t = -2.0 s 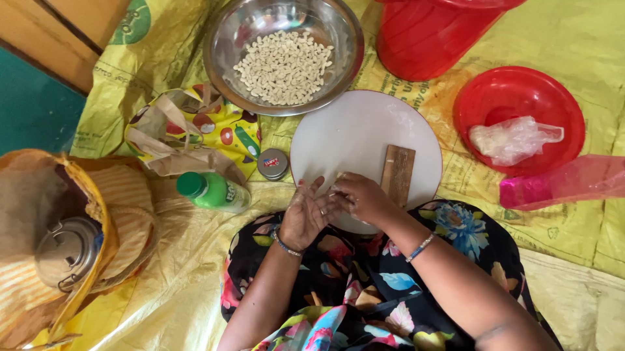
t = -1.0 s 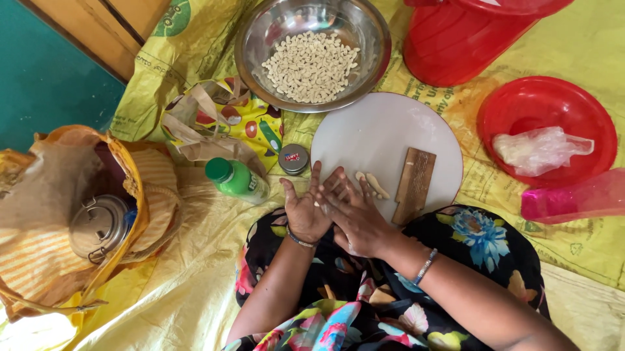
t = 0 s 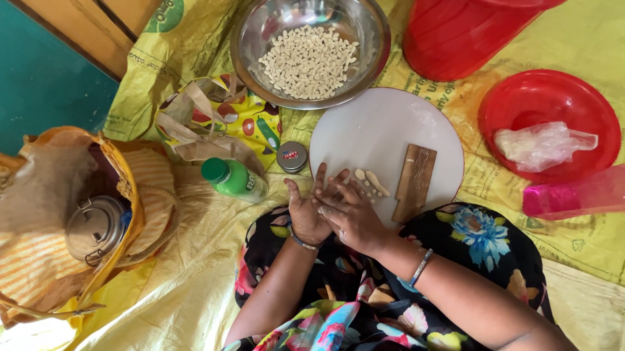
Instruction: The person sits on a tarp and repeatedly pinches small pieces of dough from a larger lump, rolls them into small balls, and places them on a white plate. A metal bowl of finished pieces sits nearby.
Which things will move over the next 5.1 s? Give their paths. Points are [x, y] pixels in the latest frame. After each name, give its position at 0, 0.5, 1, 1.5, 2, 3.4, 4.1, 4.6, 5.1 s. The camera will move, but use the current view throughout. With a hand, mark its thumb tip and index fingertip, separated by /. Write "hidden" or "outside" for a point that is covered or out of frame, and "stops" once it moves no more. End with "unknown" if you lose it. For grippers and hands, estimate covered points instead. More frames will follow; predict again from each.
small dough lump: [359, 175] [359, 175] [356, 180] [344, 187] [345, 189] hidden hidden [327, 185] [331, 186]
left hand: [283, 182]/[327, 164] [289, 179]/[321, 171] [319, 181]/[333, 180] [336, 188]/[339, 183] [341, 190]/[345, 191] [327, 185]/[333, 180] [276, 179]/[318, 161] [279, 180]/[324, 163] [285, 184]/[327, 167]
right hand: [323, 220]/[314, 203] [375, 190]/[374, 179] [356, 183]/[354, 174] [345, 194]/[341, 183] [349, 189]/[348, 182] [353, 186]/[352, 181] [340, 217]/[314, 191] [338, 217]/[310, 192] [336, 220]/[310, 194]

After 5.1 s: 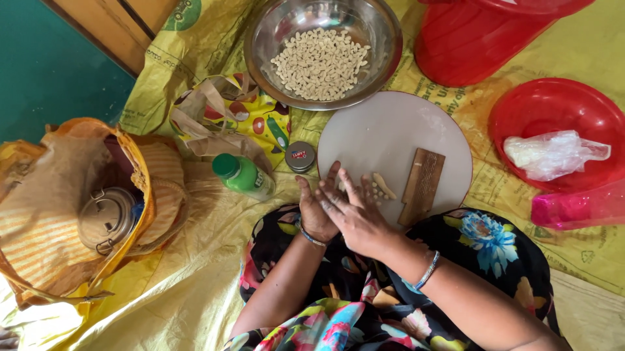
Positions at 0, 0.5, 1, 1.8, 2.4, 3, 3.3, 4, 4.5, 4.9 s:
small dough lump: [341, 185] [335, 183] [331, 182] [333, 181] [333, 184] [341, 185] [349, 189] [356, 192] [358, 191] hidden
left hand: [294, 182]/[336, 167] [287, 183]/[331, 163] [282, 181]/[327, 159] [283, 180]/[328, 158] [294, 181]/[330, 169] [340, 187]/[342, 183] [350, 191]/[353, 186] [354, 195]/[357, 194] stops
right hand: [344, 219]/[319, 193] [349, 229]/[321, 203] [351, 228]/[324, 203] [354, 223]/[321, 198] [346, 205]/[342, 195] [383, 194]/[371, 185] [361, 198]/[358, 182] [363, 196]/[362, 188] stops

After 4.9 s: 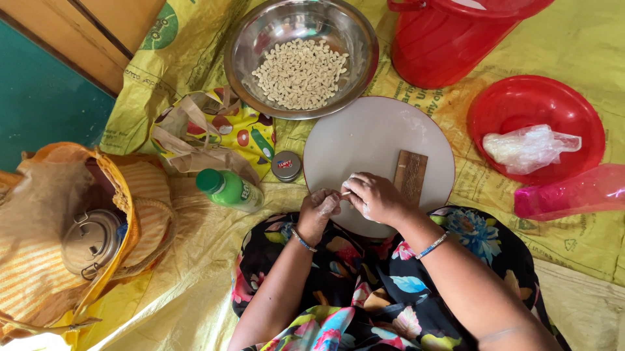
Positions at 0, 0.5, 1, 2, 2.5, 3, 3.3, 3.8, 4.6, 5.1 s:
left hand: [337, 196]/[341, 198] [288, 179]/[321, 175] [274, 184]/[312, 169] [280, 188]/[321, 171] [276, 188]/[318, 170] [283, 182]/[321, 168] [319, 188]/[320, 177] [333, 193]/[336, 189] [338, 196]/[340, 191] [339, 201]/[336, 200]
right hand: [347, 198]/[347, 192] [326, 208]/[325, 203] [332, 219]/[310, 195] [339, 218]/[309, 193] [333, 228]/[300, 208] [322, 228]/[301, 217] [350, 183]/[350, 176] [365, 185]/[354, 180] [349, 196]/[347, 189] [353, 200]/[347, 194]

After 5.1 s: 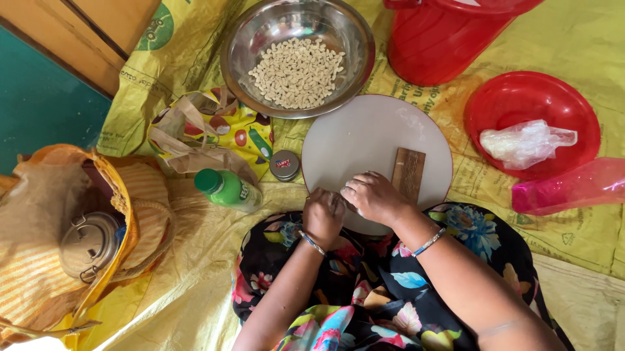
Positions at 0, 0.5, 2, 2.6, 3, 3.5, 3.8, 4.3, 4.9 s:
long dough strip: hidden hidden hidden [362, 174] [349, 184] [353, 170] [375, 151] [377, 161] [377, 161]
left hand: [339, 200]/[335, 199] [327, 182]/[336, 183] [317, 185]/[321, 176] [321, 192]/[327, 182] [334, 184]/[336, 183] [337, 188]/[340, 184] [331, 184]/[338, 178] [304, 167]/[336, 167] [339, 184]/[341, 178]
right hand: [353, 199]/[347, 193] [348, 187]/[348, 183] [346, 193]/[344, 187] [363, 184]/[368, 175] [343, 189]/[343, 180] [359, 169]/[357, 162] [379, 157]/[378, 149] [339, 189]/[335, 178] [344, 177]/[345, 174]

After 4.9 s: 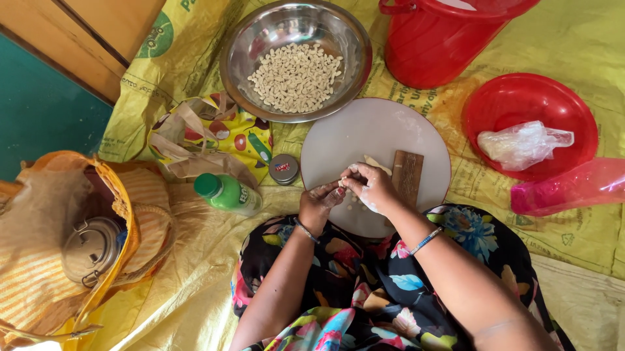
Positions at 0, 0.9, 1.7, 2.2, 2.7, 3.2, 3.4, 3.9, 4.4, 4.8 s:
long dough strip: [377, 165] [377, 165] [377, 165] [377, 165] [377, 165] [373, 164] [372, 164] [373, 163] [356, 171] [348, 187]
left hand: [339, 189]/[342, 183] [338, 189]/[337, 179] [335, 193]/[342, 193] [337, 194]/[341, 193] [342, 195]/[342, 195] [331, 190]/[333, 195] [314, 182]/[322, 195] [332, 193]/[333, 186] [337, 196]/[333, 183] [339, 194]/[337, 190]
right hand: [345, 182]/[346, 179] [344, 182]/[342, 179] [341, 195]/[340, 179] [344, 195]/[333, 173] [346, 194]/[342, 176] [358, 181]/[360, 166] [377, 171]/[379, 171] [381, 177]/[379, 164] [365, 180]/[363, 170] [354, 191]/[348, 183]

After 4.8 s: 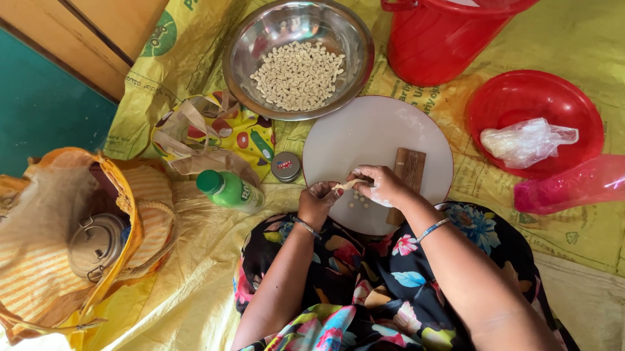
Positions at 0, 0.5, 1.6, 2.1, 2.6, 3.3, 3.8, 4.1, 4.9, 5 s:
long dough strip: [350, 184] [352, 172] [378, 152] stops
left hand: [340, 191]/[339, 187] [335, 185]/[336, 187] [338, 186]/[341, 183] [337, 187]/[338, 183] [329, 183]/[337, 178] [335, 185]/[341, 188] [332, 184]/[336, 186] [331, 185]/[339, 183] [335, 189]/[340, 181] [336, 191]/[338, 185]
right hand: [355, 188]/[349, 180] [351, 175]/[352, 169] [378, 165]/[372, 162] [390, 168]/[384, 164] [374, 169]/[372, 166] [345, 191]/[347, 185] [351, 177]/[351, 176] [378, 158]/[378, 158] [380, 155]/[379, 154] [393, 147]/[390, 144]

